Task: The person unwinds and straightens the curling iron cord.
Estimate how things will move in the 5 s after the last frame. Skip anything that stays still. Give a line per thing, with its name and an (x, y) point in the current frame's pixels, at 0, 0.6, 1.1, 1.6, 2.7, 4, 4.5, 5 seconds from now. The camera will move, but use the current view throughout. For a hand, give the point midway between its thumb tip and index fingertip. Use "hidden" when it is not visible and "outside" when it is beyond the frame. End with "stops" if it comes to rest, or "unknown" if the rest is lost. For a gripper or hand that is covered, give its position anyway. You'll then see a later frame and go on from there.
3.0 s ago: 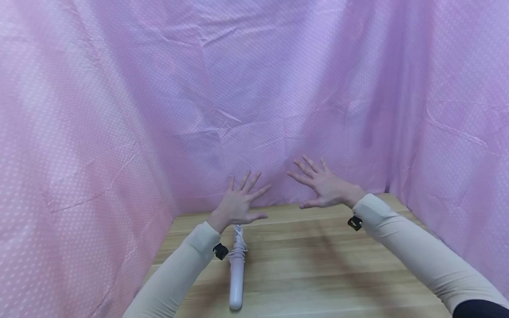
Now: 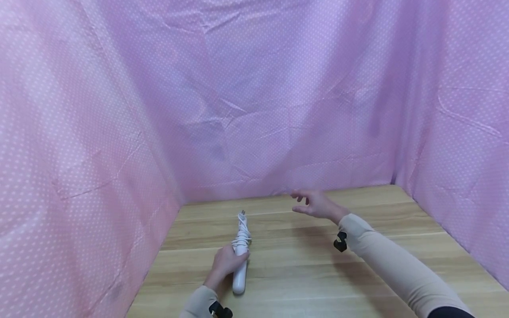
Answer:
white curling iron with cord: (241, 247) (243, 248) (246, 246) (250, 244) (261, 229) (264, 212) (265, 207) (263, 207)
left hand: (240, 257) (241, 259) (241, 257) (244, 252) (257, 234) (258, 217) (260, 211) (259, 212)
right hand: (291, 204) (291, 213) (294, 214) (297, 216) (300, 221) (306, 211) (306, 205) (306, 202)

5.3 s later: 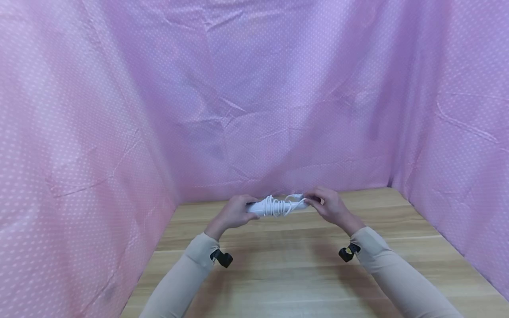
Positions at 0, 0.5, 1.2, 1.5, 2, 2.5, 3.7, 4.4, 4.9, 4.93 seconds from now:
white curling iron with cord: (262, 208) (261, 206) (261, 194) (264, 187) (270, 181) (269, 182) (247, 198) (253, 191) stops
left hand: (258, 212) (255, 211) (256, 198) (258, 191) (264, 186) (263, 187) (240, 201) (246, 194) stops
right hand: (305, 201) (304, 199) (304, 201) (296, 206) (279, 207) (273, 206) (335, 181) (326, 216) (310, 208) (309, 207)

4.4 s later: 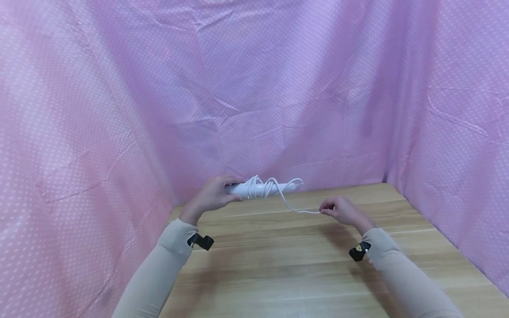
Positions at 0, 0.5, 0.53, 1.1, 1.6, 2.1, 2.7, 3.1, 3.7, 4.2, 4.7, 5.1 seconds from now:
white curling iron with cord: (248, 190) (250, 191) (250, 191) (248, 187) (250, 186) (250, 189) (248, 195) (240, 183) (232, 180) (235, 192) (236, 193) (235, 184)
left hand: (241, 193) (244, 193) (244, 193) (241, 191) (243, 190) (243, 192) (242, 200) (233, 188) (223, 185) (227, 195) (229, 196) (228, 189)
right hand: (321, 212) (305, 205) (304, 205) (290, 203) (275, 201) (280, 198) (311, 179) (314, 200) (319, 202) (342, 173) (342, 181) (323, 210)

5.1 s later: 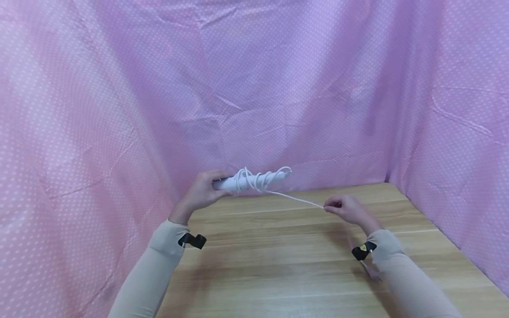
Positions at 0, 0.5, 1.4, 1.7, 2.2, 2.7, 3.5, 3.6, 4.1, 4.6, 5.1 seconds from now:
white curling iron with cord: (238, 183) (241, 183) (250, 179) (253, 179) (254, 178) (248, 179) (240, 192) (241, 193) (238, 181) (241, 179) (244, 175)
left hand: (231, 187) (233, 187) (242, 185) (245, 184) (247, 183) (241, 184) (233, 194) (233, 195) (232, 186) (234, 182) (237, 179)
right hand: (325, 209) (313, 208) (274, 203) (268, 204) (263, 206) (270, 203) (333, 164) (334, 167) (326, 202) (316, 210) (293, 210)

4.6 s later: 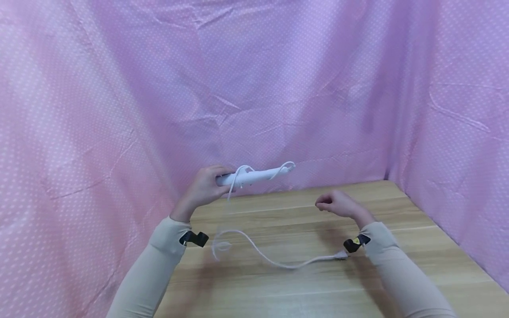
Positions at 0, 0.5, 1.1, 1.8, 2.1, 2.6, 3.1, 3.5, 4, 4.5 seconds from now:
white curling iron with cord: (240, 178) (243, 175) (251, 176) (253, 170) (254, 169) (255, 169) (253, 168) (251, 168) (247, 178) (250, 187)
left hand: (233, 182) (236, 179) (242, 179) (245, 175) (246, 173) (247, 173) (245, 173) (243, 174) (238, 183) (240, 190)
right hand: (316, 208) (292, 208) (280, 211) (257, 206) (251, 205) (246, 206) (252, 205) (258, 204) (282, 187) (315, 166)

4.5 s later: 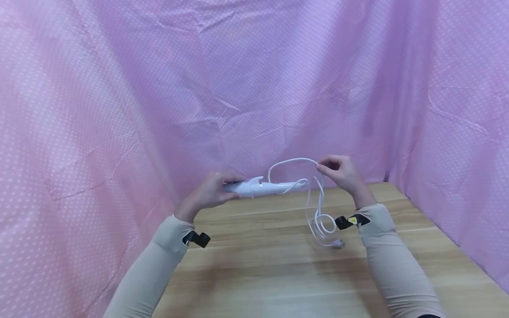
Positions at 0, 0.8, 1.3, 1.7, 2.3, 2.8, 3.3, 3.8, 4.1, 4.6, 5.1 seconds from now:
white curling iron with cord: (251, 188) (242, 163) (226, 164) (222, 177) (216, 196) (205, 193) (201, 186) (208, 195) (213, 205) (218, 216) (220, 221)
left hand: (242, 191) (232, 169) (217, 170) (211, 184) (203, 201) (193, 199) (188, 194) (197, 203) (204, 212) (209, 224) (211, 228)
right hand: (316, 168) (309, 203) (325, 198) (351, 168) (371, 158) (376, 167) (361, 189) (344, 188) (336, 189) (330, 203) (329, 209)

